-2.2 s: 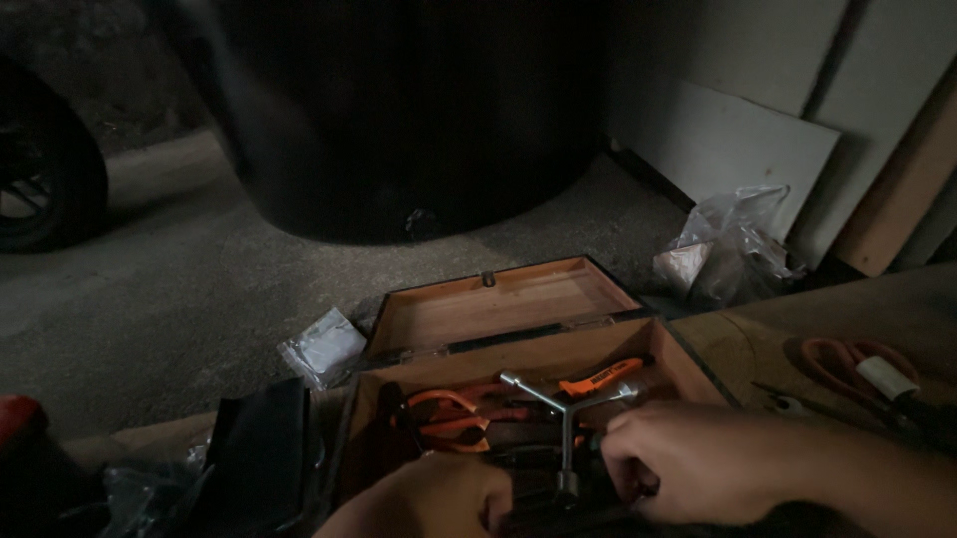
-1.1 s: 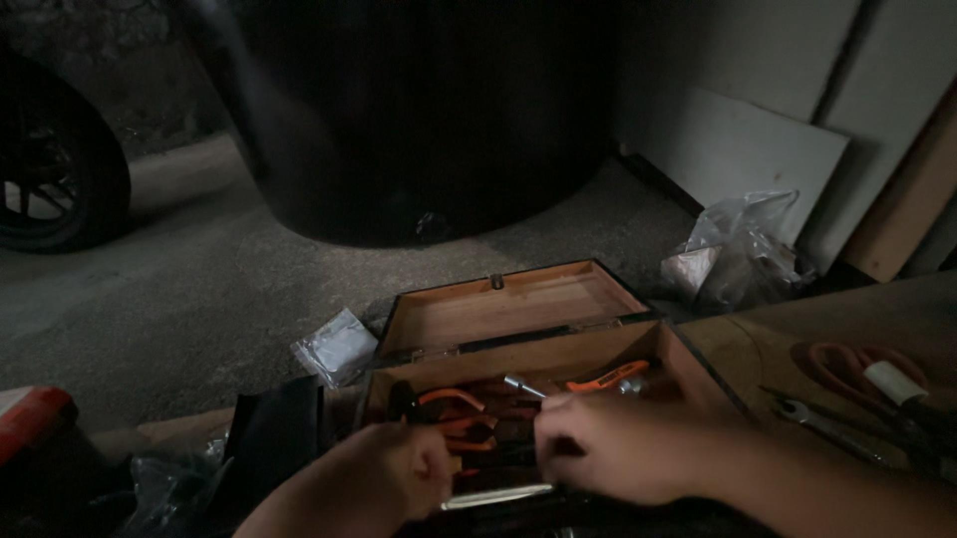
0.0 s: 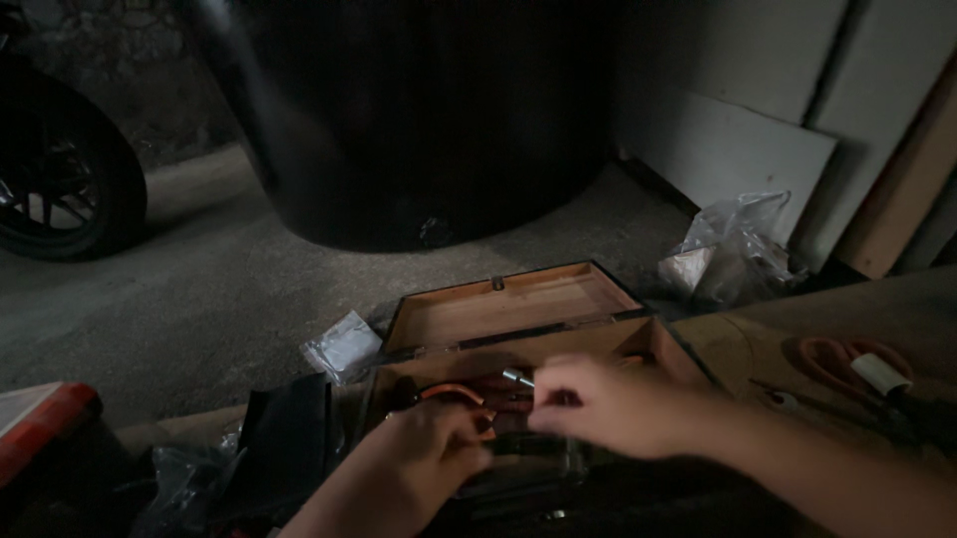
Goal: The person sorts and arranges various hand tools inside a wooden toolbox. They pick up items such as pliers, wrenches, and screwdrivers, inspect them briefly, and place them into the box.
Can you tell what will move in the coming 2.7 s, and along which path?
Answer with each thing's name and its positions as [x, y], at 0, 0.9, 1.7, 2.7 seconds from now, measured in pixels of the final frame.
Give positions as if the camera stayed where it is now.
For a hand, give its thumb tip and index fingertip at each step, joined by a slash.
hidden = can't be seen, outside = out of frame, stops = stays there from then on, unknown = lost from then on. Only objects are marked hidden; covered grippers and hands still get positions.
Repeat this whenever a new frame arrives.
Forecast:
silver wrench: hidden [742, 435] [708, 398] [643, 376]
left hand: [489, 460]/[468, 469] [721, 351]/[716, 353] [706, 361]/[711, 360] [588, 355]/[572, 378]
right hand: [531, 431]/[546, 428] [785, 379]/[781, 384] [720, 466]/[697, 447] [707, 383]/[669, 356]

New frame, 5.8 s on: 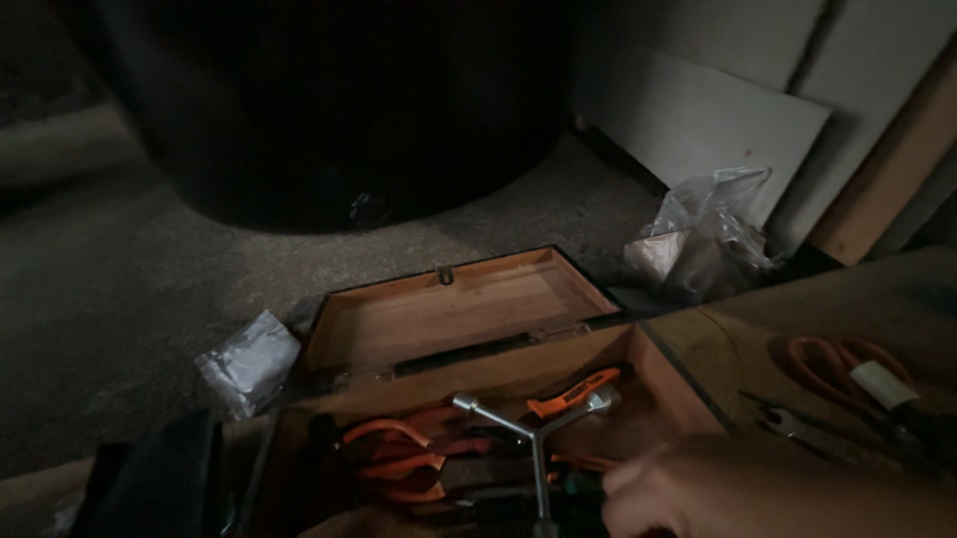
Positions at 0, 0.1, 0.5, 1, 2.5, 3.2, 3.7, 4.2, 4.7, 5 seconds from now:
silver combination wrench: hidden hidden hidden hidden [680, 406] [634, 313] [432, 527] outside outside outside
right hand: outside outside [627, 448]/[622, 444] [706, 363]/[690, 361] [718, 361]/[672, 352] [687, 309]/[678, 293] [504, 527]/[513, 502] outside/[483, 532] outside outside

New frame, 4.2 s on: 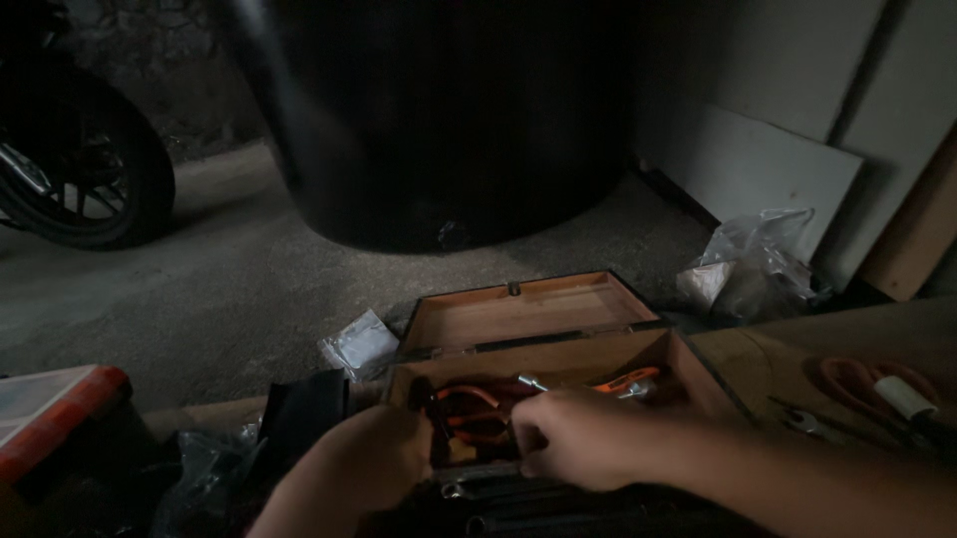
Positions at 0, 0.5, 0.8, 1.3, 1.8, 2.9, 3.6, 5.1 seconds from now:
silver combination wrench: [478, 469] [470, 479] [471, 480] [480, 474] [479, 477] [550, 477] hidden hidden
left hand: [424, 476]/[408, 473] [412, 476]/[404, 466] [411, 470]/[398, 475] [424, 470]/[415, 470] [429, 474]/[415, 476] [504, 484]/[506, 473] [513, 474]/[501, 462] [792, 454]/[780, 459]
right hand: [527, 477]/[538, 463] [518, 487]/[528, 473] [517, 494]/[526, 475] [534, 488]/[540, 472] [532, 495]/[536, 476] [633, 497]/[617, 475] [629, 459]/[632, 449] [885, 452]/[867, 441]

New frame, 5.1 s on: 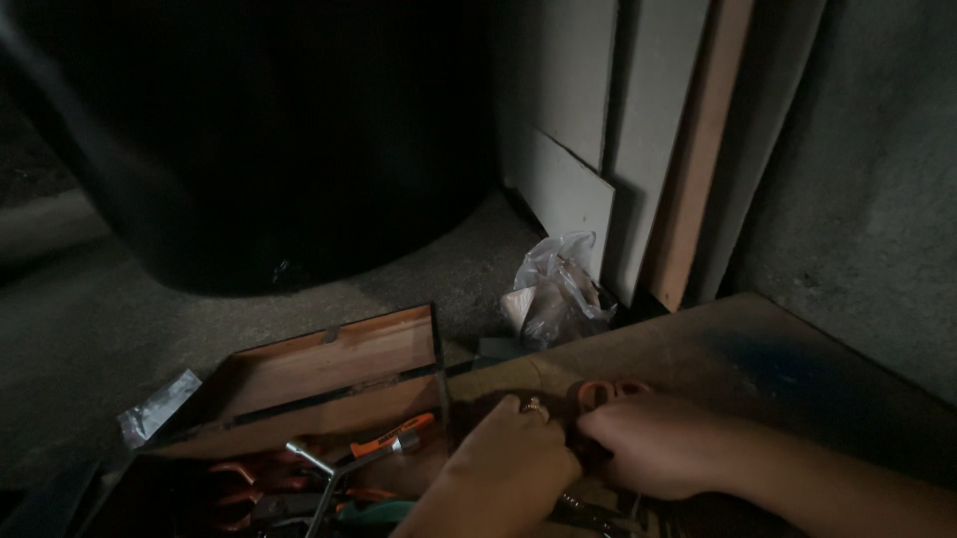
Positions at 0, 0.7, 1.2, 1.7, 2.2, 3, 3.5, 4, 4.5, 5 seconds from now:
silver open-end wrench: hidden [572, 447] [414, 401] [202, 441] [204, 501] hidden hidden hidden hidden hidden
left hand: [550, 486]/[546, 491] [539, 440]/[550, 427] [404, 405]/[390, 396] [184, 449]/[190, 453] [195, 481]/[194, 494] outside outside outside [263, 502]/[267, 492] [512, 447]/[509, 428]
right hand: [612, 480]/[609, 467] [584, 472]/[581, 451] [474, 416]/[483, 407] [292, 421]/[295, 409] [318, 485]/[322, 480] outside outside outside [303, 462]/[312, 466] [582, 366]/[569, 369]

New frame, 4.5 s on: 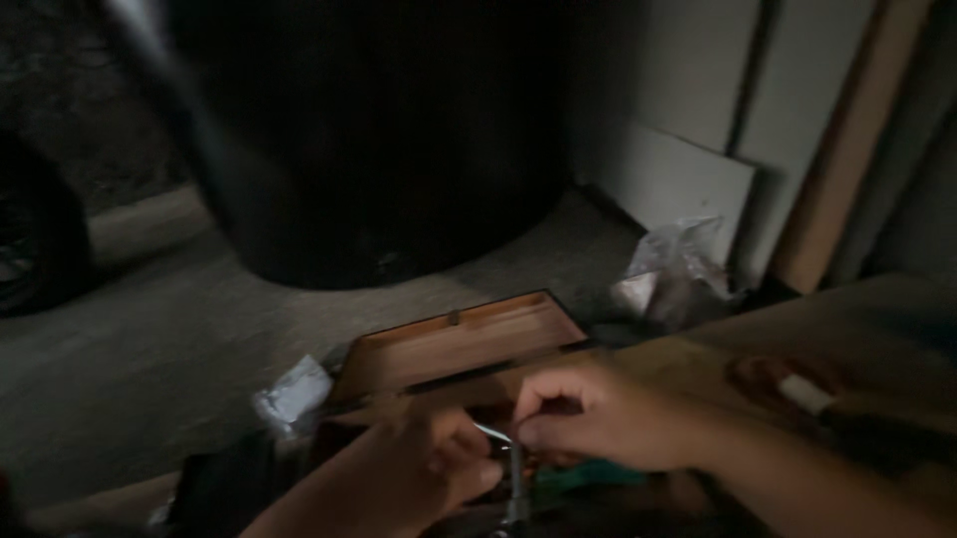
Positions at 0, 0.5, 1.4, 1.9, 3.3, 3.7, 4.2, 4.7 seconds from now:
long dark metal file: hidden [902, 463] [902, 463] [902, 463] [902, 463] [902, 463] [902, 463] [872, 463]
left hand: [495, 471]/[476, 466] [744, 415]/[710, 404] [741, 452]/[730, 443] [746, 360]/[739, 346] outside [512, 536]/[505, 535] [649, 425]/[634, 416] [781, 484]/[752, 473]
right hand: [524, 433]/[525, 440] [792, 341]/[766, 346] [855, 413]/[841, 413] [773, 341]/[764, 348] [625, 515]/[627, 508] [617, 509]/[616, 505] [752, 378]/[732, 381] [908, 457]/[901, 449]

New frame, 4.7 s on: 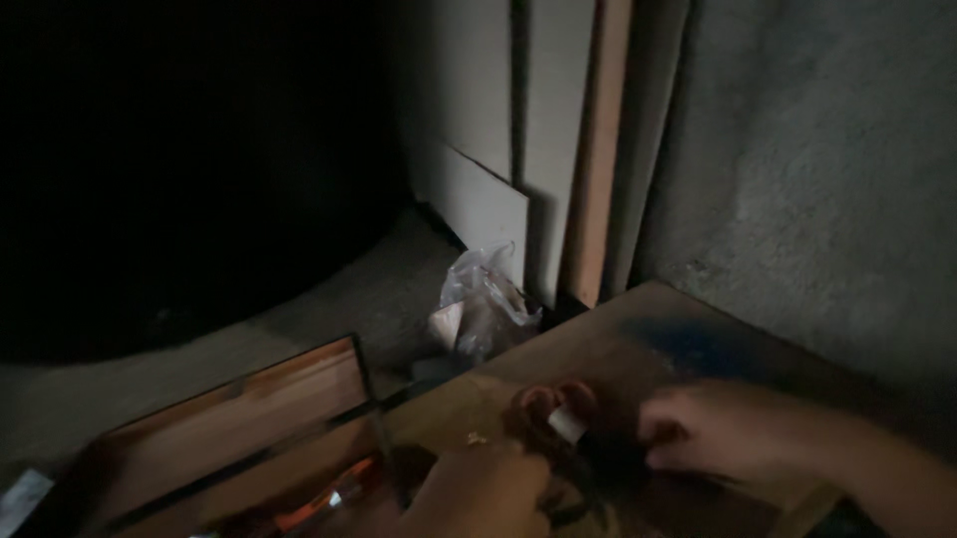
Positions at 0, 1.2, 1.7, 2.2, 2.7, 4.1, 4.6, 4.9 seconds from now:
long dark metal file: [636, 463] [534, 381] [435, 418] [456, 399] [554, 438] [286, 477] stops
left hand: [541, 516]/[524, 503] [549, 368]/[527, 374] [390, 380]/[369, 397] [409, 454]/[399, 422] [501, 489]/[480, 419] [242, 520]/[259, 509] [233, 522]/[250, 509] [234, 519]/[249, 508]
right hand: [642, 468]/[647, 453] [555, 399]/[554, 394] [451, 408]/[438, 415] [443, 391]/[435, 380] [522, 392]/[521, 379] [335, 454]/[325, 453] [334, 462]/[332, 465] [326, 433]/[314, 432]

